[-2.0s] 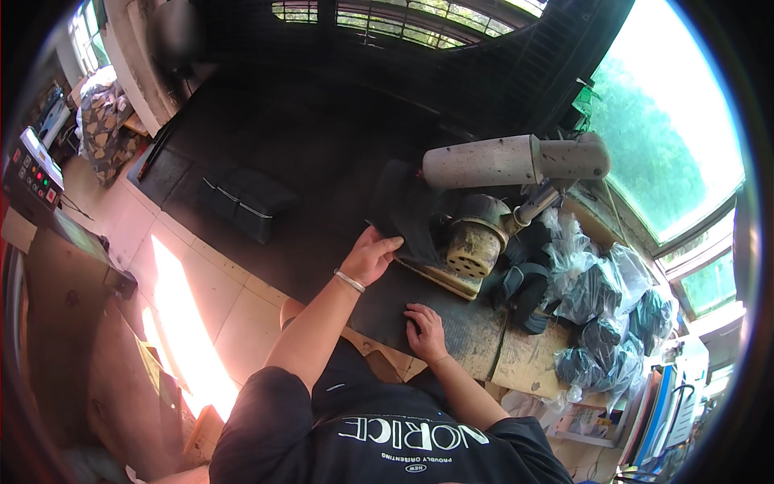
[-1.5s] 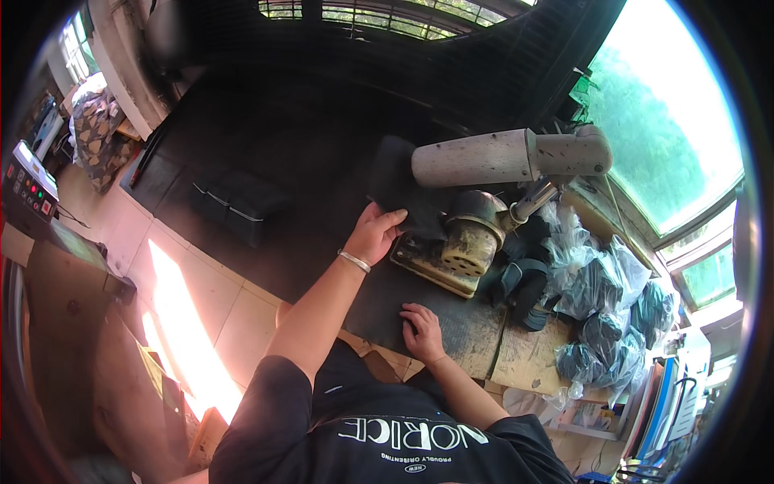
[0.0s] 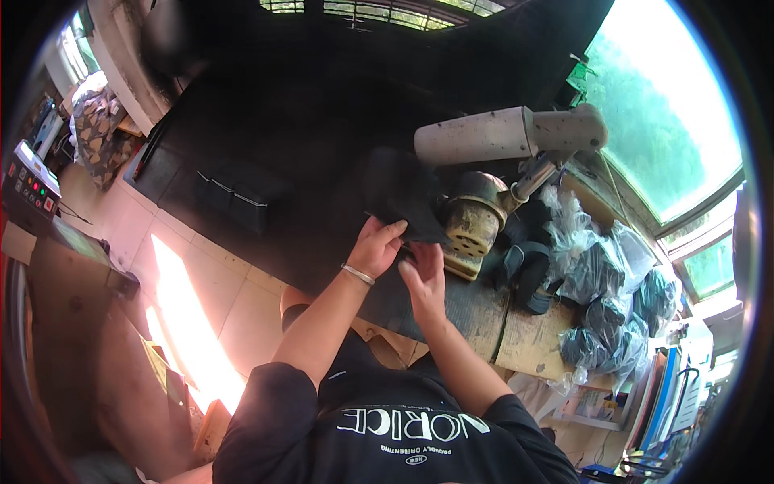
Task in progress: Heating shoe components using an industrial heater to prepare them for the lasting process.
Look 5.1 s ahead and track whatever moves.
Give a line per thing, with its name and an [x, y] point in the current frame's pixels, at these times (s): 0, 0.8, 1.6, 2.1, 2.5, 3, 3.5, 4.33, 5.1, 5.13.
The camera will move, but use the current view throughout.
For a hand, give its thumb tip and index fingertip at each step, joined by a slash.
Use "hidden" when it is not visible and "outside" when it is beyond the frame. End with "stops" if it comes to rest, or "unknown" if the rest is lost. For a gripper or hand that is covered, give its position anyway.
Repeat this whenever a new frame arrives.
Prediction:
stack of black fabric shoe pieces: [400, 197] [403, 156] [409, 176] [409, 194] [406, 189] [401, 150] [400, 168] [398, 178] [395, 171] [395, 172]
left hand: [402, 225]/[406, 202] [389, 168]/[397, 144] [398, 190]/[407, 163] [396, 210]/[408, 181] [393, 206]/[405, 176] [388, 166]/[399, 141] [387, 185]/[397, 158] [380, 175]/[391, 163] [371, 172]/[380, 155] [371, 173]/[380, 157]
right hand: [403, 264]/[420, 240] [428, 185]/[430, 184] [433, 212]/[436, 204] [430, 231]/[435, 224] [428, 226]/[434, 219] [425, 186]/[430, 183] [423, 206]/[429, 199] [423, 213]/[429, 205] [415, 208]/[426, 202] [415, 211]/[426, 204]

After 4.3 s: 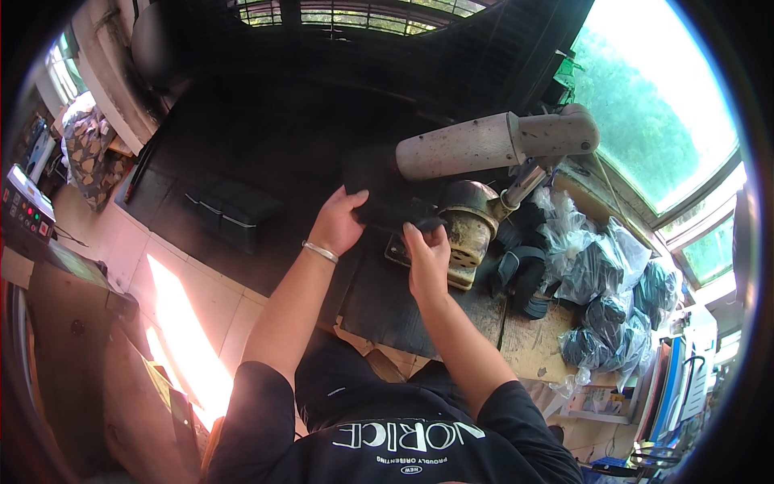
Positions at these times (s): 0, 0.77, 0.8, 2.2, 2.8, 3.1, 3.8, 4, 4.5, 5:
stack of black fabric shoe pieces: [382, 192] [378, 185] [378, 186] [381, 196] [377, 174] [375, 193] [398, 200] [401, 198] [395, 204] [390, 203]
left hand: [363, 191]/[373, 178] [353, 189]/[362, 170] [354, 190]/[362, 172] [365, 200]/[370, 179] [359, 176]/[364, 160] [355, 198]/[360, 178] [394, 194]/[399, 171] [396, 195]/[401, 170] [391, 204]/[395, 176] [382, 210]/[385, 180]
right hand: [410, 227]/[416, 217] [401, 223]/[412, 215] [401, 226]/[413, 217] [407, 236]/[416, 223] [404, 210]/[411, 199] [398, 236]/[410, 224] [401, 231]/[401, 220] [400, 229]/[400, 220] [399, 236]/[398, 223] [395, 239]/[394, 222]

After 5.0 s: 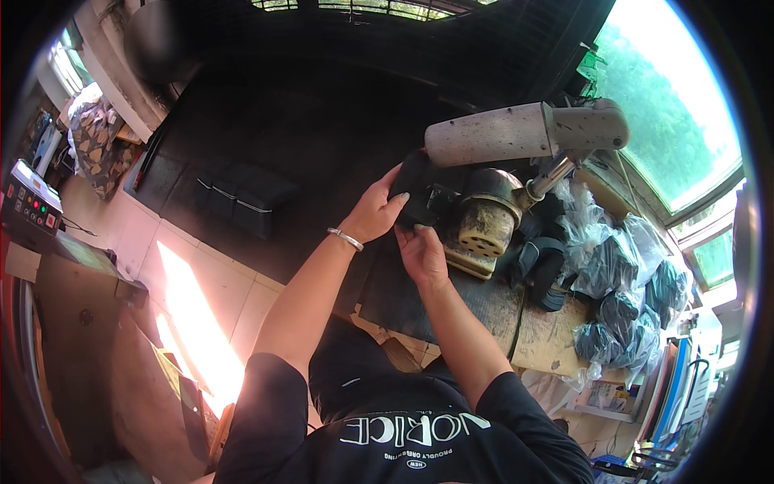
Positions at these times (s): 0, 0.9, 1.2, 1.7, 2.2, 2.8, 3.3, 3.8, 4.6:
stack of black fabric shoe pieces: [414, 190] [402, 196] [394, 196] [419, 283] [414, 290] [410, 284] [460, 293] [432, 311] [465, 281]
left hand: [407, 197]/[410, 166] [395, 204]/[399, 178] [385, 206]/[389, 181] [389, 273]/[395, 263] [418, 288]/[410, 267] [416, 302]/[416, 275] [444, 321]/[438, 286] [414, 318]/[426, 293] [444, 295]/[451, 263]
right hand: [418, 227]/[416, 209] [411, 233]/[409, 213] [407, 235]/[403, 215] [429, 304]/[437, 281] [420, 316]/[437, 278] [424, 309]/[429, 273] [451, 312]/[447, 293] [435, 329]/[447, 302] [469, 300]/[489, 278]

